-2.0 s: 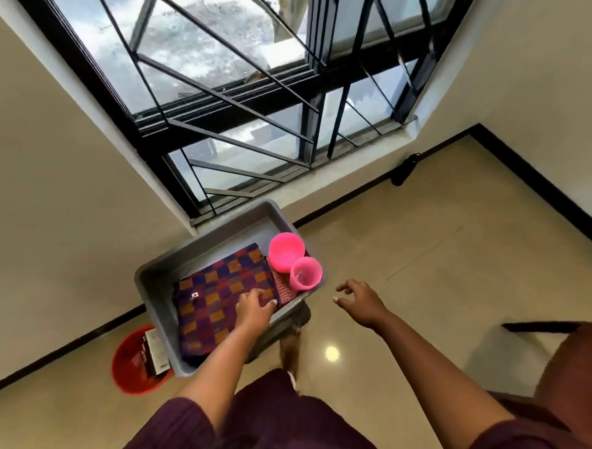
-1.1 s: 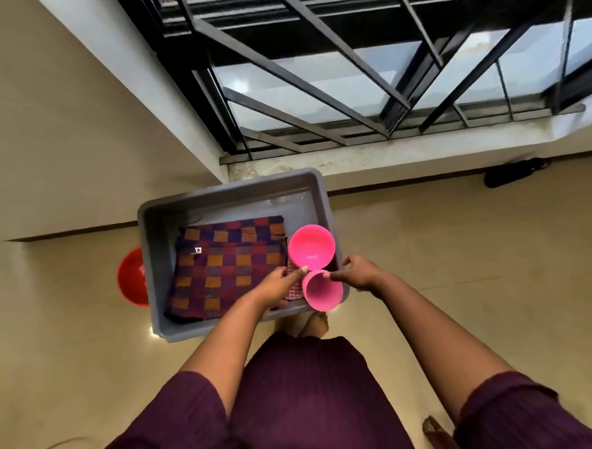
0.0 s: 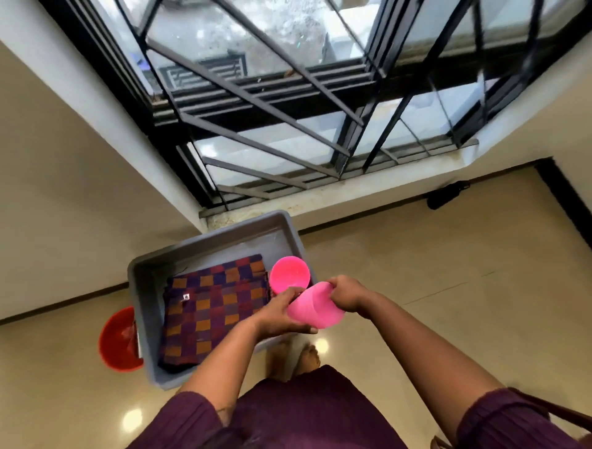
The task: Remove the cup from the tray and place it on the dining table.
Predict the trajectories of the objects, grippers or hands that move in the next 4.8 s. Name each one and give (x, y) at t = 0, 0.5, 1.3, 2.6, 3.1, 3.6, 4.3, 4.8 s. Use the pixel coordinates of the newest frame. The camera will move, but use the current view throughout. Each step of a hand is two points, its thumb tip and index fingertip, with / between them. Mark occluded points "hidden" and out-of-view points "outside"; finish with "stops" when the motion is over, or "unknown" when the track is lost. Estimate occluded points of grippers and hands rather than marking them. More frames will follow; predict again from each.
translucent pink cup: (320, 304) (385, 310) outside outside outside outside outside outside
translucent pink cup: (305, 309) (357, 335) outside outside outside outside outside hidden
left hand: (316, 332)/(309, 293) (401, 326)/(392, 288) outside unknown
right hand: (340, 291)/(326, 289) (413, 286)/(398, 291) outside unknown

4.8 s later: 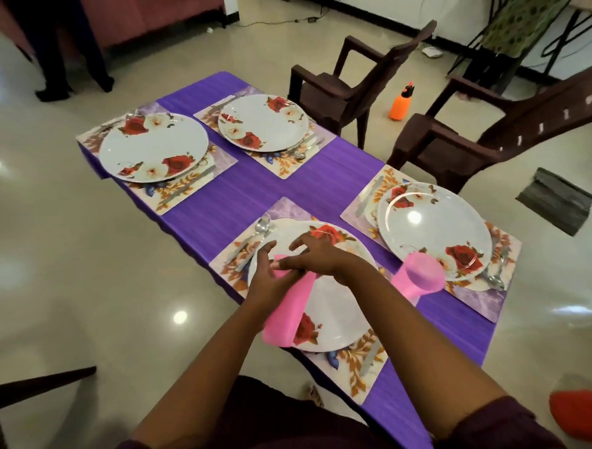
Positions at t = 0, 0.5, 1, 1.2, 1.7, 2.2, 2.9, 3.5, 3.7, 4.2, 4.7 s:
translucent pink cup: (294, 278) (188, 217) (204, 152) (210, 135) (218, 135) (216, 141) stops
translucent pink cup: (286, 315) (163, 245) (136, 218) (133, 198) (129, 160) (131, 147) (43, 109) (27, 66) (48, 46) (107, 20) (192, 9)
left hand: (300, 260)/(271, 238) (185, 195)/(184, 197) (152, 169)/(161, 179) (144, 149)/(156, 162) (134, 112)/(151, 137) (135, 102)/(152, 123) (51, 72)/(69, 82) (35, 36)/(51, 40) (61, 22)/(73, 23) (124, 1)/outside outside
right hand: (271, 258)/(284, 249) (156, 191)/(188, 197) (183, 118)/(213, 118) (190, 120)/(220, 111) (195, 129)/(224, 114) (158, 87)/(176, 89) (37, 76)/(64, 84) (29, 37)/(51, 43) (54, 21)/(73, 27) outside/(136, 5) outside

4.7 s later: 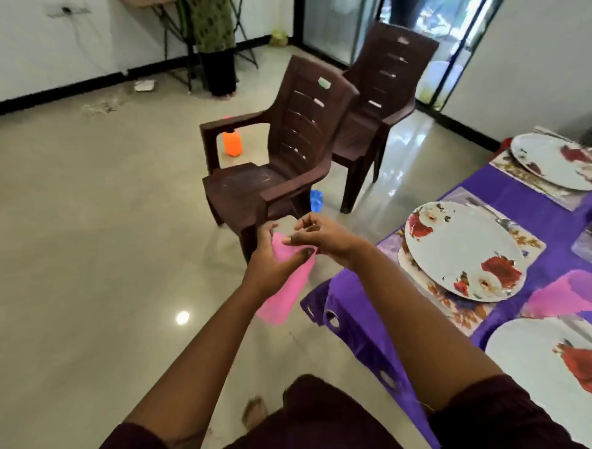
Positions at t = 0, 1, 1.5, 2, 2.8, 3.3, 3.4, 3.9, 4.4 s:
translucent pink cup: (292, 255) (406, 174) (461, 198) (517, 333) (478, 345) stops
translucent pink cup: (283, 292) (377, 157) (416, 156) (433, 174) (431, 187) (447, 161) (452, 153) (512, 129) (555, 132)
left hand: (311, 250)/(279, 223) (413, 150)/(415, 145) (457, 159)/(474, 167) (478, 173)/(485, 189) (473, 187)/(476, 202) (493, 144)/(490, 168) (496, 134)/(490, 160) (525, 128)/(524, 139) (538, 136)/(548, 145)
right hand: (283, 245)/(296, 230) (408, 142)/(425, 154) (471, 158)/(493, 179) (520, 276)/(561, 317) (503, 270)/(549, 323) (490, 156)/(480, 167) (476, 153)/(474, 163) (530, 130)/(527, 139) (560, 136)/(561, 148)

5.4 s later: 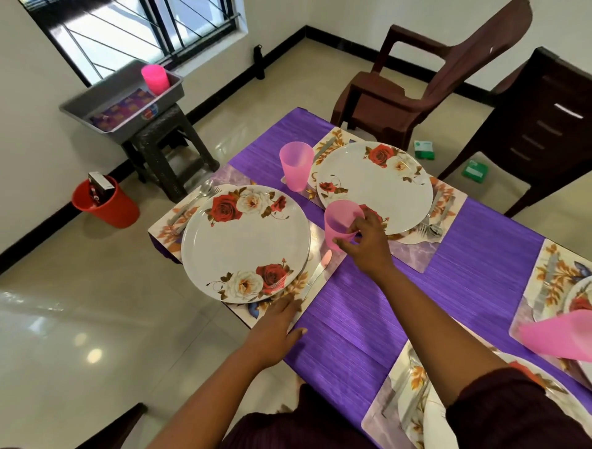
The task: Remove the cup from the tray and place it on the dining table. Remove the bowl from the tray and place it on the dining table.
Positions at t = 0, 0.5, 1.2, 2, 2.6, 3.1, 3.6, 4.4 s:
left hand: (308, 326)/(301, 294) (302, 339)/(293, 293) (288, 329)/(298, 295) (279, 330)/(300, 297) (295, 330)/(297, 290) (220, 248)/(214, 218) (71, 204)/(46, 172) (67, 123)/(68, 110)
right hand: (336, 241)/(348, 233) (336, 244)/(349, 236) (336, 246)/(348, 237) (335, 246)/(347, 237) (333, 227)/(368, 195) (217, 204)/(209, 177) (93, 168)/(75, 141) (96, 97)/(92, 79)

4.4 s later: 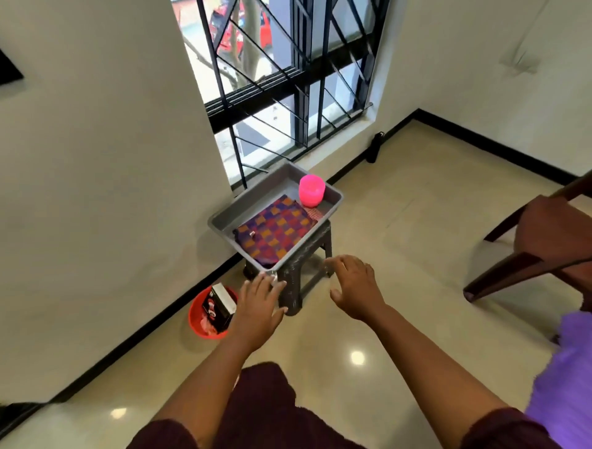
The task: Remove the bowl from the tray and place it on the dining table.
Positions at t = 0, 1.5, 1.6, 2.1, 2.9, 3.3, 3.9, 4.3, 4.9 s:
bright pink bowl: (312, 187) (314, 192) (317, 191) (345, 170) (563, 213) outside outside outside outside
stack of bright pink bowls: (312, 193) (315, 191) (318, 190) (345, 169) (561, 213) outside outside outside outside
left hand: (283, 318)/(280, 292) (310, 191)/(305, 191) (312, 192)/(307, 188) (337, 177)/(339, 167) (562, 212)/(549, 211) outside outside outside outside
right hand: (331, 288)/(327, 260) (326, 193)/(325, 193) (331, 191)/(328, 190) (362, 172)/(361, 171) (586, 225)/(588, 227) outside outside outside outside

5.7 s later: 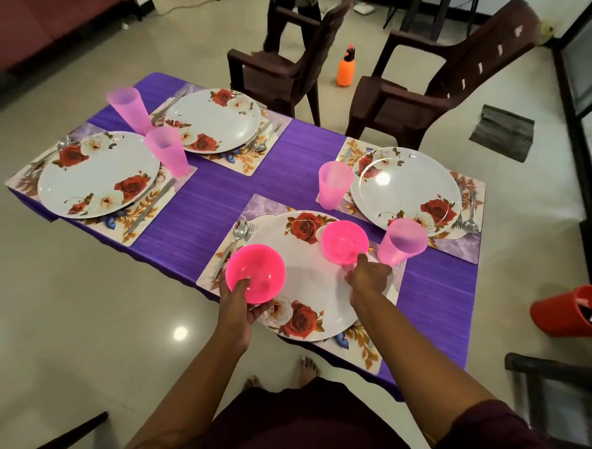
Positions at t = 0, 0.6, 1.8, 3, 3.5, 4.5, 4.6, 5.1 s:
stack of bright pink bowls: (255, 273) (252, 264) (245, 269) (255, 264) (269, 265) (262, 271) (261, 270) (231, 269)
left hand: (252, 280)/(237, 265) (249, 271)/(235, 258) (244, 277)/(229, 261) (256, 271)/(237, 256) (270, 274)/(250, 258) (262, 278)/(241, 261) (262, 278)/(242, 262) (225, 268)/(216, 259)
right hand: (358, 256)/(367, 264) (345, 269)/(352, 261) (320, 191)/(339, 148) (358, 191)/(379, 166) (394, 257)/(390, 220) (342, 276)/(328, 230) (342, 278)/(327, 229) (242, 243)/(238, 240)

